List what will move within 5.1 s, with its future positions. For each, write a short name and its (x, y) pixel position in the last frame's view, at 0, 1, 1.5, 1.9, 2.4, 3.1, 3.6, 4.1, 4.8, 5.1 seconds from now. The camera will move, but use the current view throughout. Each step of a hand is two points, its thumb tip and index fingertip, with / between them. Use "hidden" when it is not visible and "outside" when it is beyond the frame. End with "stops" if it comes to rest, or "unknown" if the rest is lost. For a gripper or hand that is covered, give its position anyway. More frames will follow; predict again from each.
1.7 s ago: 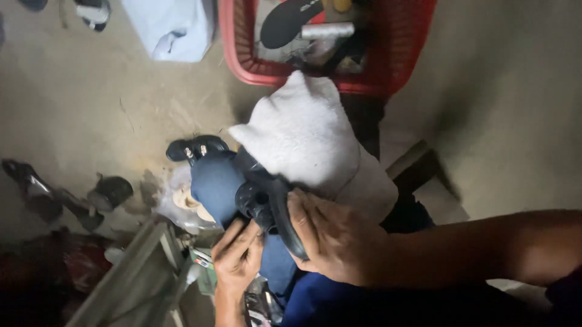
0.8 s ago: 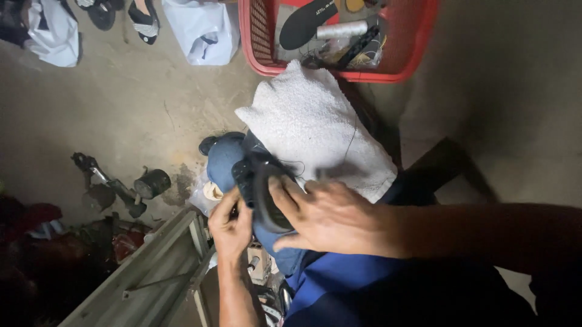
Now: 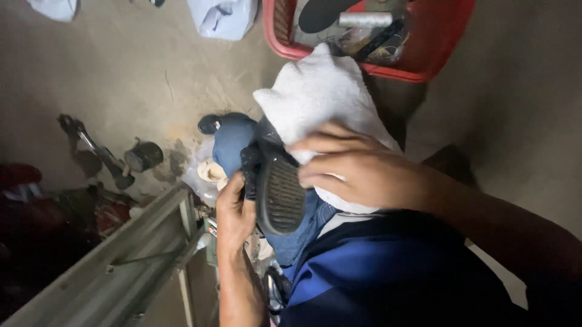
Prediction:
black two-strap heeled sandal: (273, 179) (274, 184) (283, 170) (283, 164) (299, 155) (304, 157) (302, 160) (285, 173) stops
wooden-handled stitching awl: hidden (239, 210) (242, 204) (237, 195) (280, 191) (282, 204) (282, 209) (238, 239) (254, 239) (247, 207)
thin black thread: hidden (343, 128) (309, 193) (335, 136) hidden hidden hidden (326, 142) (355, 140) (357, 141)
left hand: (254, 181)/(258, 191) (245, 204)/(238, 229) (251, 198)/(242, 221) (244, 182)/(243, 184) (271, 174)/(273, 169) (279, 191)/(280, 207) (288, 193)/(289, 192) (252, 227)/(249, 251) (272, 223)/(255, 249) (249, 217)/(247, 200)
right hand: (305, 183)/(302, 180) (293, 158)/(286, 149) (313, 249)/(306, 255) (276, 212)/(265, 160) (296, 187)/(290, 136) (311, 194)/(315, 160) (313, 186)/(323, 167) (478, 92)/(492, 120) (331, 212)/(330, 175) (317, 210)/(317, 152)

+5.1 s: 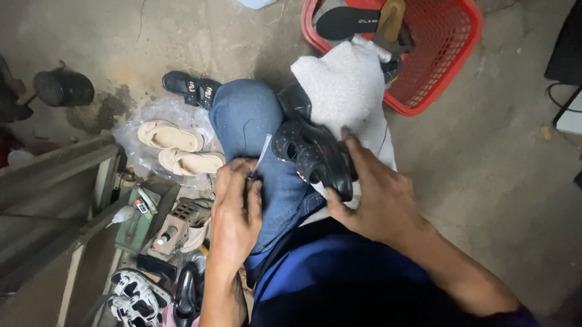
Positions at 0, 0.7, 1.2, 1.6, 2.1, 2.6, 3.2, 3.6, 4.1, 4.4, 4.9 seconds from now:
black two-strap heeled sandal: (314, 147) (341, 137) (340, 138) (339, 135) (337, 135) (339, 140) (318, 140) (322, 133) (313, 132) (290, 160) (306, 157)
thin black thread: (384, 138) (384, 138) (384, 138) (384, 138) (384, 138) (384, 138) (384, 138) (384, 138) (384, 138) (372, 153) (348, 182)
left hand: (254, 184)/(255, 165) (316, 197)/(327, 171) (324, 187)/(335, 164) (333, 177)/(342, 150) (337, 170)/(349, 155) (313, 177)/(331, 161) (291, 166)/(303, 153) (286, 162)/(304, 148) (296, 153)/(299, 151) (268, 162)/(268, 168) (278, 178)/(281, 167)
right hand: (328, 194)/(350, 137) (399, 131)/(391, 143) (392, 137)/(392, 147) (391, 137)/(387, 147) (393, 139)/(379, 131) (361, 175)/(371, 146) (317, 183)/(347, 144) (321, 175)/(353, 134) (313, 177)/(344, 137) (404, 103)/(409, 101) (377, 180)/(363, 182)

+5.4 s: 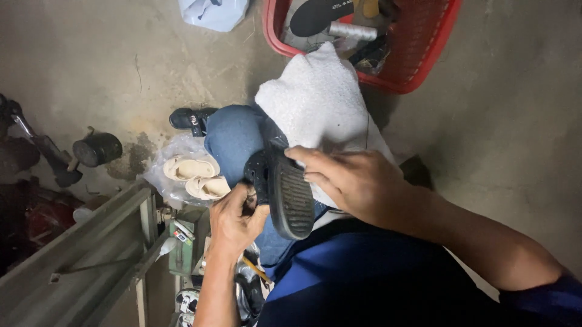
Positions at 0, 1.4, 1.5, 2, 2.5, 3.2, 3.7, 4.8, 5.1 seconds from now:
black two-strap heeled sandal: (282, 182) (280, 184) (279, 185) (276, 184) (272, 183) (286, 174) (286, 174) (306, 163) (306, 165)
wooden-handled stitching awl: (249, 200) (244, 208) (245, 208) (248, 208) (251, 208) (230, 215) (232, 225) (268, 202) hidden
thin black thread: (366, 132) (367, 136) hidden hidden hidden (250, 196) hidden hidden hidden
left hand: (272, 200)/(255, 206) (257, 212)/(253, 204) (235, 214)/(248, 227) (260, 207)/(261, 196) (267, 205)/(246, 212) (248, 212)/(235, 221) (252, 209)/(240, 220) (277, 181)/(269, 184) (292, 193)/(295, 181)
right hand: (308, 172)/(284, 146) (311, 234)/(258, 188) (311, 230)/(255, 190) (300, 230)/(265, 186) (291, 235)/(264, 186) (345, 196)/(320, 190) (310, 253)/(299, 222) (330, 188)/(325, 155) (333, 184)/(331, 159)

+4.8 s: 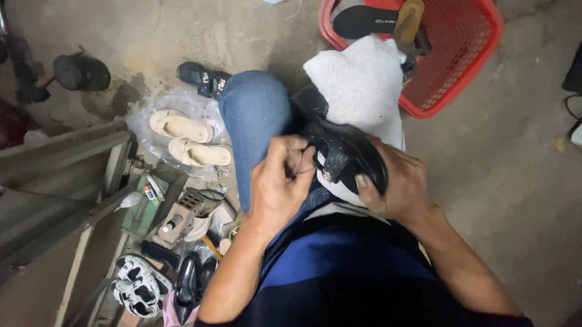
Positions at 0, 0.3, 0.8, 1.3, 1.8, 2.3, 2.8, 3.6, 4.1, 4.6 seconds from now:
black two-strap heeled sandal: (338, 145) (340, 146) (332, 142) (313, 145) (311, 141) (348, 127) (345, 134) (350, 122) stops
wooden-handled stitching awl: (296, 170) hidden hidden hidden (236, 168) (258, 189) (316, 142) (331, 118) (336, 109) (337, 118)
thin black thread: hidden hidden hidden hidden (344, 157) (411, 123) (404, 134) (411, 115) (410, 113) hidden
left hand: (311, 152)/(303, 152) (322, 168)/(328, 157) (283, 184)/(286, 187) (258, 181)/(248, 206) (257, 171)/(249, 151) (267, 212)/(254, 172) (307, 161)/(312, 139) (324, 129)/(325, 130) (328, 115)/(327, 110) (329, 130)/(331, 124)
right hand: (358, 174)/(359, 143) (366, 170)/(363, 149) (342, 177)/(355, 142) (527, 95)/(519, 138) (323, 187)/(325, 148) (337, 184)/(390, 108) (340, 191)/(382, 120) (353, 177)/(387, 107) (352, 178)/(386, 106) (360, 178)/(384, 106)

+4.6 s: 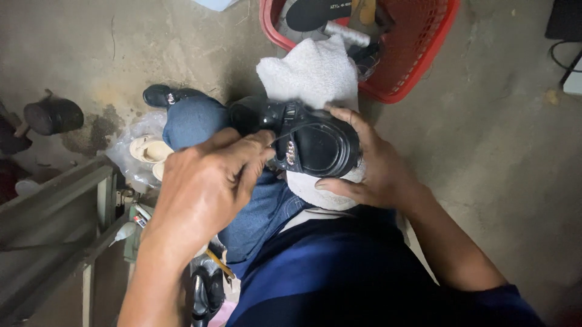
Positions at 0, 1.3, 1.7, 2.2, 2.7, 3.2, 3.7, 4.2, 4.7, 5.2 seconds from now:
black two-strap heeled sandal: (300, 136) (286, 132) (284, 126) (248, 161) (246, 166) (214, 161) (234, 167) (264, 155) (258, 158) (253, 168)
wooden-handled stitching awl: (275, 140) (272, 146) (253, 156) (230, 168) (207, 180) (168, 204) (192, 194) (217, 185) (239, 178) (228, 194)
thin black thread: hidden (350, 128) (350, 128) (337, 123) (325, 118) (286, 124) (288, 189) (286, 170) (283, 152) (222, 129)
left hand: (267, 154)/(271, 145) (254, 162)/(268, 145) (265, 153)/(275, 136) (220, 167)/(225, 166) (221, 170)/(232, 171) (178, 184)/(189, 181) (209, 186)/(212, 187) (258, 165)/(254, 165) (257, 177)/(243, 182) (247, 186)/(228, 206)
right hand: (321, 188)/(334, 109) (289, 180)/(307, 149) (290, 174)/(300, 147) (269, 189)/(278, 161) (306, 170)/(297, 161) (327, 149)/(320, 108) (311, 205)/(303, 207) (290, 150)/(277, 135) (300, 166)/(277, 135) (289, 201)/(261, 158)

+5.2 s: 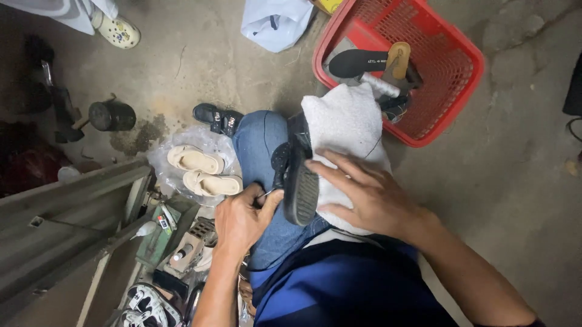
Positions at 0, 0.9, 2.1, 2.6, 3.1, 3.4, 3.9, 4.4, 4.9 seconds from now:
black two-strap heeled sandal: (297, 171) (294, 166) (294, 165) (303, 169) (296, 165) (296, 165) (296, 165) (293, 161) (310, 158)
wooden-handled stitching awl: (262, 197) (264, 199) (266, 191) (257, 208) (248, 224) (254, 218) (260, 209) (249, 219) (284, 222)
thin black thread: (266, 141) (269, 142) hidden hidden (336, 173) (331, 187) (282, 196) (352, 181) hidden
left hand: (281, 193)/(259, 209) (281, 195)/(260, 214) (285, 190)/(265, 194) (276, 212)/(262, 218) (246, 237)/(255, 224) (250, 227)/(255, 231) (260, 215)/(260, 228) (274, 222)/(259, 194) (303, 207)/(298, 227)
right hand: (321, 207)/(306, 163) (308, 226)/(287, 177) (303, 221)/(283, 172) (325, 213)/(304, 161) (332, 197)/(329, 155) (342, 198)/(334, 205) (288, 217)/(290, 198) (273, 203)/(276, 199) (319, 183)/(316, 158)

